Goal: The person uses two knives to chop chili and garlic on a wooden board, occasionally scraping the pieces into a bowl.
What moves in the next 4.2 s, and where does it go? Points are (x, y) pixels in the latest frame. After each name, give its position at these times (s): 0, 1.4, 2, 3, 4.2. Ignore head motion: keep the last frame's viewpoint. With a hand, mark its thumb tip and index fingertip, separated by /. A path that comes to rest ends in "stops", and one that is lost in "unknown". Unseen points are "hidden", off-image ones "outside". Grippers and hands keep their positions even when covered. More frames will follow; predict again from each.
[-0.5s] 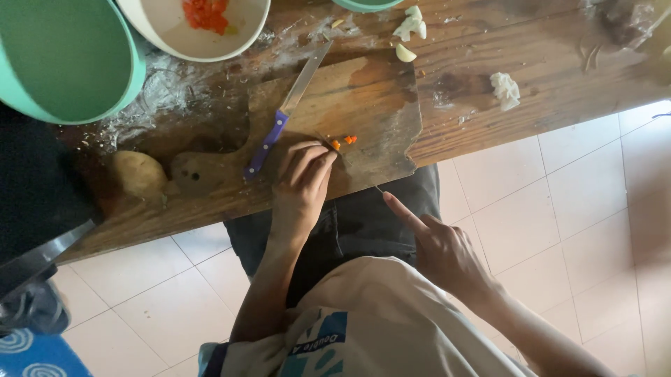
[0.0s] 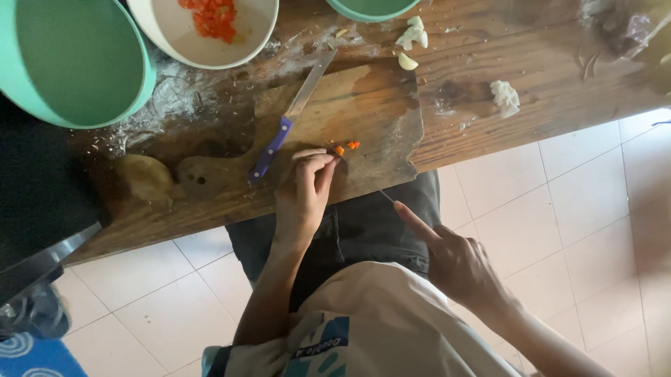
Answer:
left hand: (336, 159)/(325, 156) (326, 159)/(329, 152) (323, 159)/(326, 150) (321, 156)/(326, 141) (327, 152)/(316, 150)
right hand: (435, 250)/(402, 199) (425, 250)/(408, 209) (416, 251)/(400, 209) (421, 256)/(398, 210) (418, 251)/(391, 195)

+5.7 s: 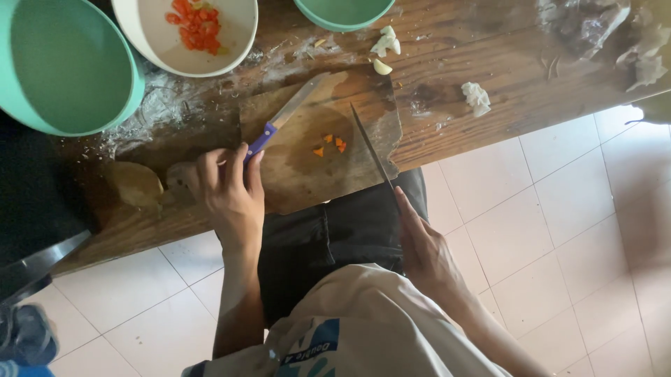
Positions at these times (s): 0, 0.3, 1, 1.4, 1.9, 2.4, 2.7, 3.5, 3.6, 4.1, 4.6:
purple-handled knife: (274, 125) (261, 147) (312, 191) (315, 192) (319, 191) (318, 189) (318, 189) (315, 185) (312, 185) (275, 174) (222, 146)
red-handled knife: (389, 183) (384, 193) (347, 203) (335, 203) (333, 201) (330, 200) (330, 201) (332, 200) (335, 198) (315, 154) (272, 119)
small orange chili pieces: (331, 145) (331, 145) (321, 148) (312, 154) (313, 149) (312, 146) (311, 147) (309, 143) (314, 139) (274, 69) (210, 30)
left hand: (263, 154)/(244, 146) (262, 187)/(249, 184) (322, 227)/(307, 206) (326, 226)/(313, 207) (331, 223)/(314, 203) (328, 221)/(311, 202) (327, 219)/(310, 203) (326, 218)/(299, 198) (322, 218)/(296, 199) (292, 213)/(266, 196) (237, 188)/(220, 171)
right hand: (403, 232)/(401, 188) (397, 248)/(399, 202) (357, 254)/(362, 214) (347, 262)/(348, 213) (349, 246)/(346, 206) (347, 245)/(346, 202) (347, 245)/(346, 202) (349, 238)/(344, 198) (351, 237)/(346, 195) (339, 207)/(330, 146) (295, 159)/(275, 99)

